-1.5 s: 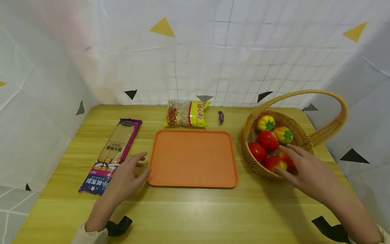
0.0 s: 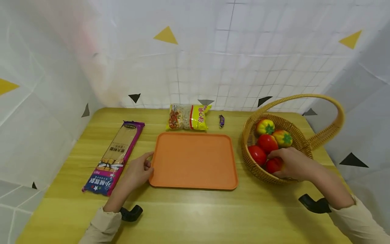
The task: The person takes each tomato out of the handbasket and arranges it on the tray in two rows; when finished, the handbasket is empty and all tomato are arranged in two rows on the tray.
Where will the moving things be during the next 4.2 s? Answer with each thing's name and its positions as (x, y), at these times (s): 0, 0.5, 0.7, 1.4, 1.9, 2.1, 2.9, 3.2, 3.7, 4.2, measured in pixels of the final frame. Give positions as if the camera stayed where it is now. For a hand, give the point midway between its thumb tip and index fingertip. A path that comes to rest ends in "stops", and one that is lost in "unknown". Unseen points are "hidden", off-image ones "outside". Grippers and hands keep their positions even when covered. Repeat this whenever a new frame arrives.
red tomato: (275, 165) (276, 164) (282, 162) (278, 158) (279, 157) (280, 156) (268, 155) (249, 153) (233, 154) (223, 148)
right hand: (274, 169) (276, 166) (280, 163) (280, 159) (282, 157) (284, 157) (273, 157) (253, 156) (237, 155) (227, 150)

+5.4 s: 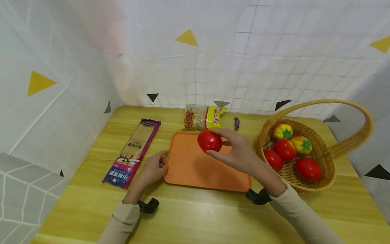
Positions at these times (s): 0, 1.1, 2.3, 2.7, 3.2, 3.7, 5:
red tomato: (210, 142) (194, 135) (186, 138) stops
right hand: (212, 143) (196, 135) (187, 138) (189, 138) (190, 139) (194, 141) (227, 165)

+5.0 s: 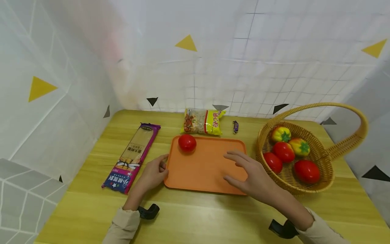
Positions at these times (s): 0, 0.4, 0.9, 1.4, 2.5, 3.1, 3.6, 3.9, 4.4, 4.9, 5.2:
red tomato: (272, 163) (272, 163) (272, 163) (272, 163) (272, 163) (273, 161) (273, 161) (273, 161) (273, 160) (277, 157) (278, 155)
right hand: (228, 168) (246, 172) (257, 170) (269, 166) (281, 161) (274, 160) (272, 161) (272, 161) (273, 160) (277, 157) (279, 156)

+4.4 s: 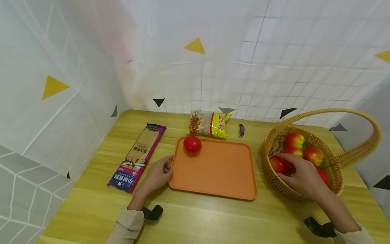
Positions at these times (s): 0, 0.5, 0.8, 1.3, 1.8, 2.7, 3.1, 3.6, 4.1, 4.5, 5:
red tomato: (280, 165) (284, 162) (285, 160) (283, 161) (275, 166) (256, 168) (252, 168) (248, 169) (239, 172) (233, 172) (226, 173)
right hand: (279, 165) (284, 162) (286, 161) (284, 162) (274, 166) (255, 169) (253, 169) (248, 170) (240, 174) (234, 175) (228, 176)

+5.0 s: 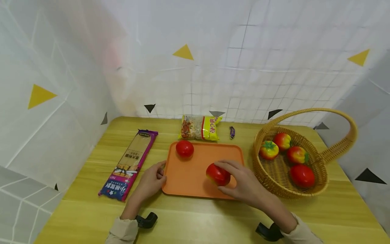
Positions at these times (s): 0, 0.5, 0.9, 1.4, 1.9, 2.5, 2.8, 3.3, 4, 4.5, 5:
red tomato: (218, 174) (211, 173) (205, 173) (198, 174) (193, 172) (188, 172) stops
right hand: (220, 177) (215, 176) (207, 176) (200, 178) (195, 175) (188, 176) (186, 177) (186, 178) (193, 172) (208, 180) (220, 184)

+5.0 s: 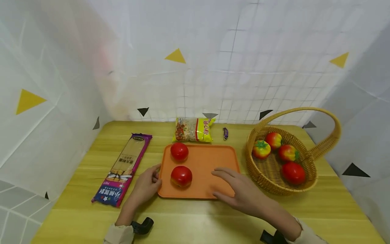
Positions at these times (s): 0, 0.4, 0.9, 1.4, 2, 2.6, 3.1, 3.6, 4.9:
right hand: (216, 184) (228, 183) (246, 180) (262, 176) (278, 168) (291, 167) (291, 171) stops

